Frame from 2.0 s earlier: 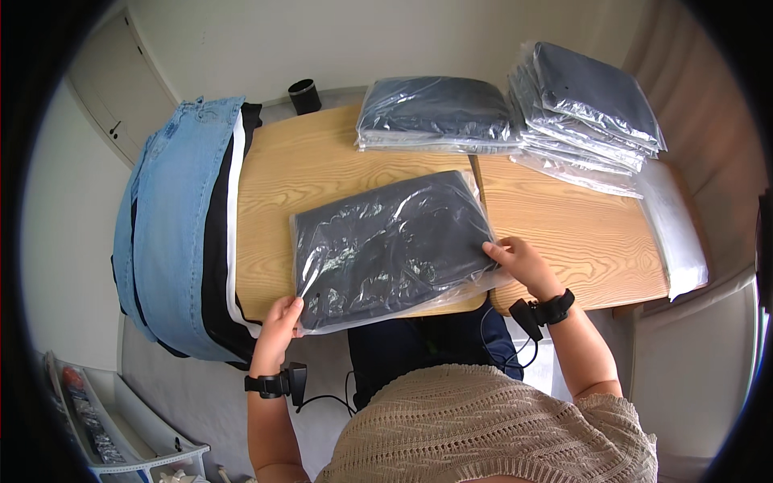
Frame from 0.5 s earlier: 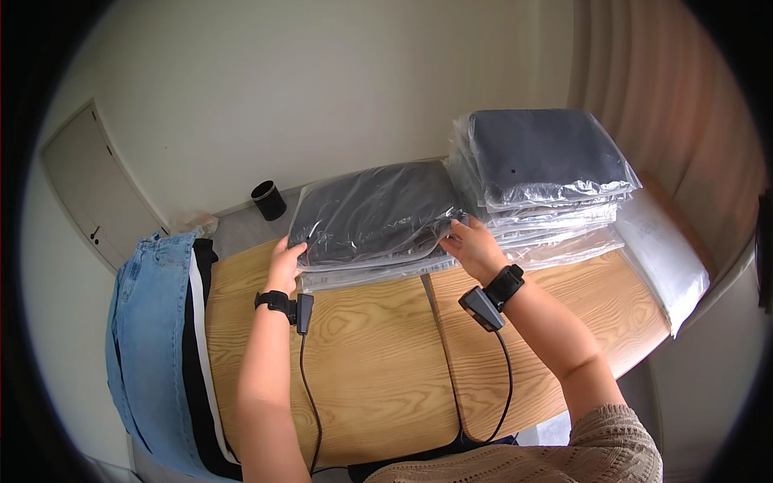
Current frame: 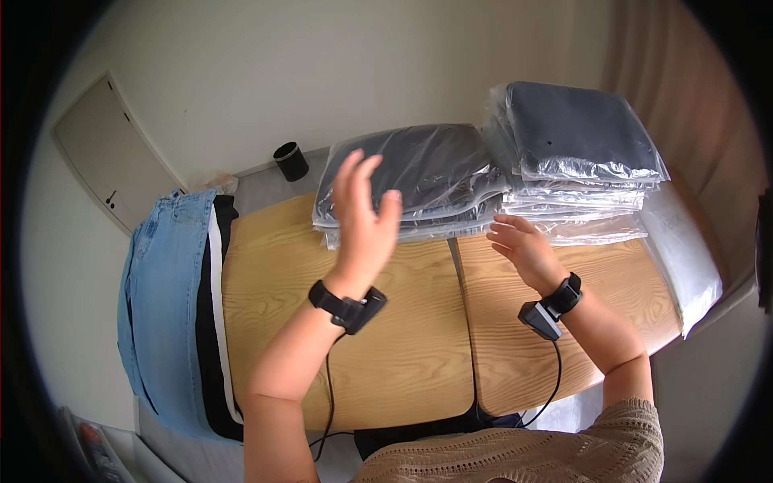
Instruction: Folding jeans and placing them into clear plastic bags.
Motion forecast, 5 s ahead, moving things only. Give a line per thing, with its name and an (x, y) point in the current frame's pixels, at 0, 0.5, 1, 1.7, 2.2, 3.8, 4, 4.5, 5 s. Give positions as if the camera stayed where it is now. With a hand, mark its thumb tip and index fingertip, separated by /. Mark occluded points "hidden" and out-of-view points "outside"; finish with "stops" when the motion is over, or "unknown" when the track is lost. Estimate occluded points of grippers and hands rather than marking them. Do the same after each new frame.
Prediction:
light blue jeans: (169, 308) (169, 308) (169, 308) (176, 321) (154, 316) (278, 364) (289, 371) (321, 371) (216, 392)
right hand: (505, 233)/(501, 217) (492, 308)/(484, 302) (459, 339)/(449, 334) (519, 356)/(517, 357) (412, 388)/(406, 388) (365, 408)/(355, 398) (366, 406)/(357, 399) (371, 408)/(364, 401) (309, 435)/(295, 425)

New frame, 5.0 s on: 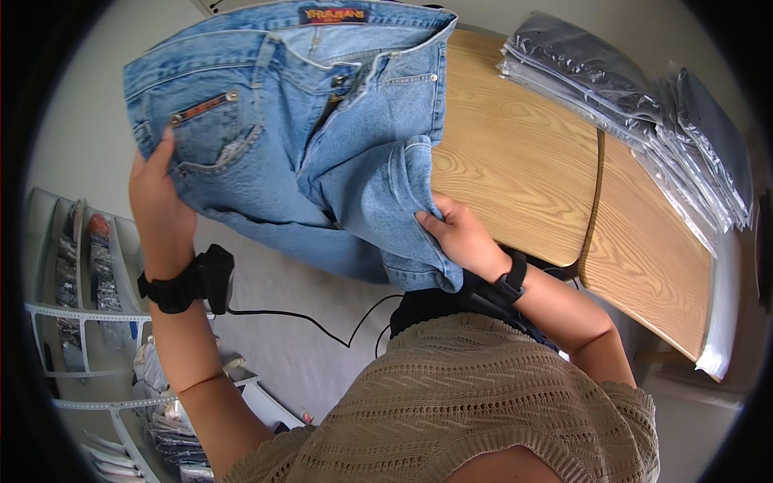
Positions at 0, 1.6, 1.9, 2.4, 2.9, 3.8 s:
light blue jeans: (308, 151) (241, 265) (221, 242) (209, 220) (223, 223) (250, 237)
left hand: (164, 129)/(176, 110) (148, 290)/(154, 281) (164, 261)/(170, 254) (283, 227)/(243, 195) (307, 257)/(255, 198) (193, 224)/(172, 215)
right hand: (417, 216)/(404, 200) (311, 122)/(300, 130) (307, 132)/(294, 133) (272, 204)/(264, 195) (267, 228)/(273, 205) (329, 186)/(317, 168)

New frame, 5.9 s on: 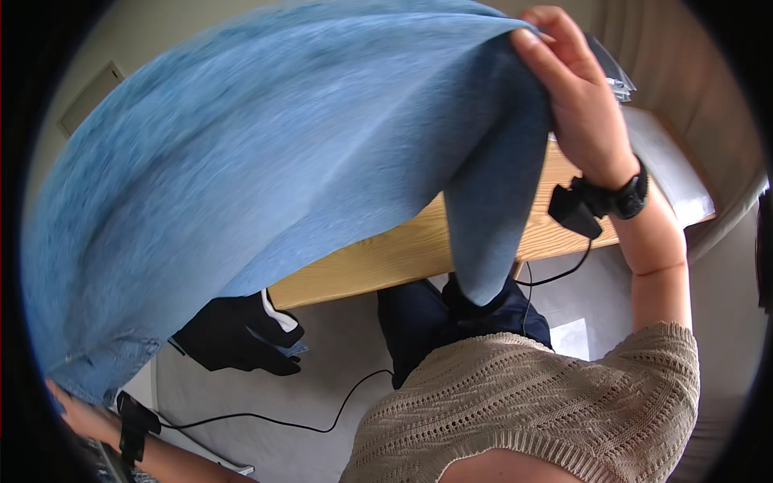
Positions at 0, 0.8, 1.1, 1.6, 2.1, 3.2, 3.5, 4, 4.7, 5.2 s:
light blue jeans: (290, 157) (422, 227) (432, 236) (455, 219) (488, 218) (506, 209) (498, 209) (473, 220) (462, 234) (452, 222)
left hand: (53, 350)/(68, 355) (246, 261)/(248, 269) (249, 278)/(247, 278) (247, 277)/(244, 275) (268, 224)/(259, 207) (406, 175)/(404, 170) (387, 174)/(385, 167) (330, 214)/(311, 200) (351, 232)/(360, 195) (412, 301)/(423, 269)
right hand: (526, 36)/(510, 20) (553, 133)/(550, 120) (618, 193)/(618, 201) (607, 198)/(605, 203) (638, 209)/(641, 200) (624, 174)/(620, 183) (630, 189)/(633, 196) (647, 198)/(649, 209) (647, 207)/(652, 201) (506, 273)/(486, 255)

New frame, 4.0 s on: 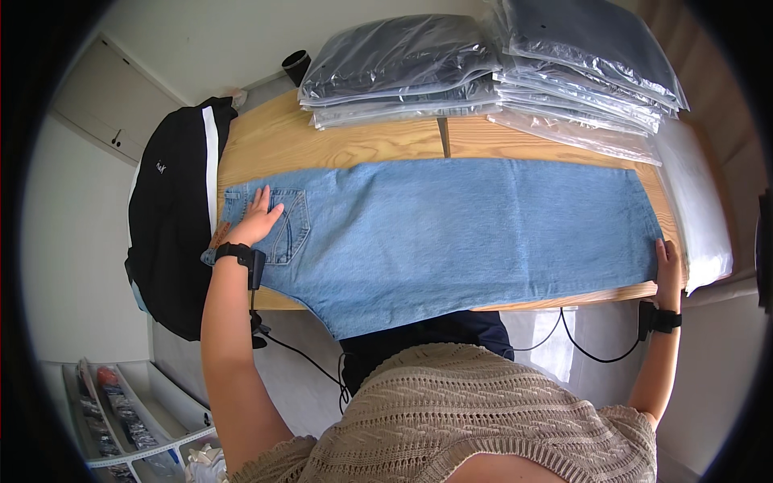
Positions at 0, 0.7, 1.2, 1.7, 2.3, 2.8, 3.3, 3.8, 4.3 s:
light blue jeans: (429, 235) (430, 230) (397, 241) (400, 239) (398, 226) (397, 223) (444, 223) (460, 216) (461, 216)
left hand: (280, 206)/(265, 186) (282, 247)/(293, 204) (350, 315)/(359, 290) (330, 301)/(331, 280) (326, 277)/(320, 276) (375, 283)/(375, 257) (377, 284)/(375, 252) (376, 282)/(374, 251) unknown
right hand: (660, 240)/(658, 253) (656, 259)/(665, 251) (449, 313)/(428, 291) (464, 305)/(453, 291) (447, 256)/(456, 250) (440, 246)/(461, 253) (609, 249)/(625, 237) (652, 240)/(653, 244) (664, 251)/(655, 243)

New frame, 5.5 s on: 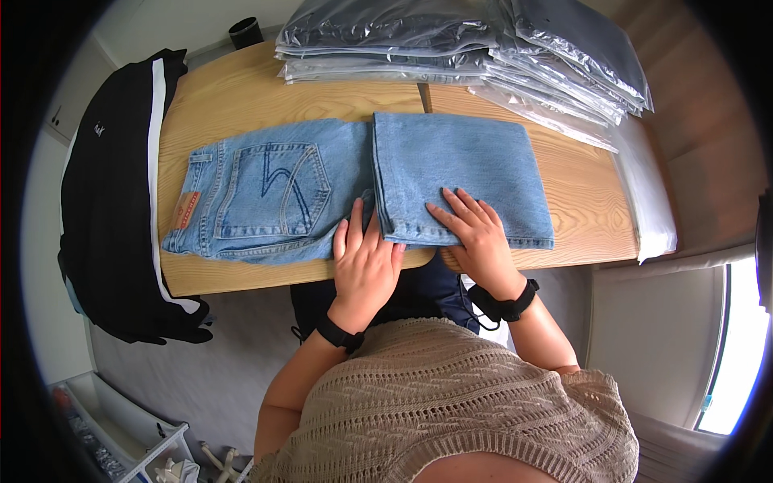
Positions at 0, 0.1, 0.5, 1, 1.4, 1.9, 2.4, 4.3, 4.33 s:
light blue jeans: (368, 187) (364, 189) (351, 188) (351, 186) (350, 186) (349, 190) (357, 187) (465, 183) (464, 182)
left hand: (398, 246)/(394, 218) (397, 248)/(392, 218) (326, 260)/(329, 254) (231, 250)/(247, 222) (224, 260)/(243, 236) (225, 232)/(233, 208) (186, 246)/(198, 242) (411, 241)/(405, 190) (412, 235)/(404, 187)
right hand: (451, 246)/(431, 206) (445, 250)/(430, 209) (392, 249)/(385, 211) stops

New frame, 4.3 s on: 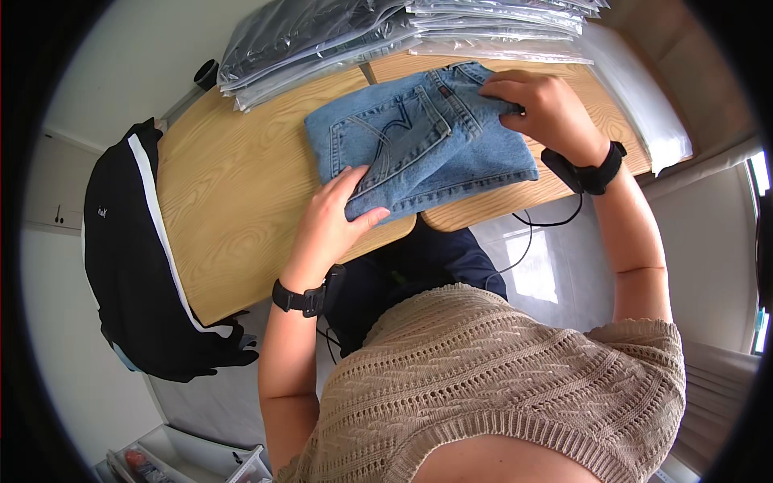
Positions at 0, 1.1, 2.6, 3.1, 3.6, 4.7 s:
left hand: (383, 210)/(362, 168) (369, 199)/(357, 168) (351, 231)/(372, 175) (374, 239)/(367, 186) (378, 233)/(370, 182) (394, 228)/(378, 174)
right hand: (511, 117)/(487, 91) (468, 154)/(445, 128) (502, 160)/(487, 135) (514, 111)/(508, 92) (632, 130)/(638, 123) (664, 92)/(645, 77)

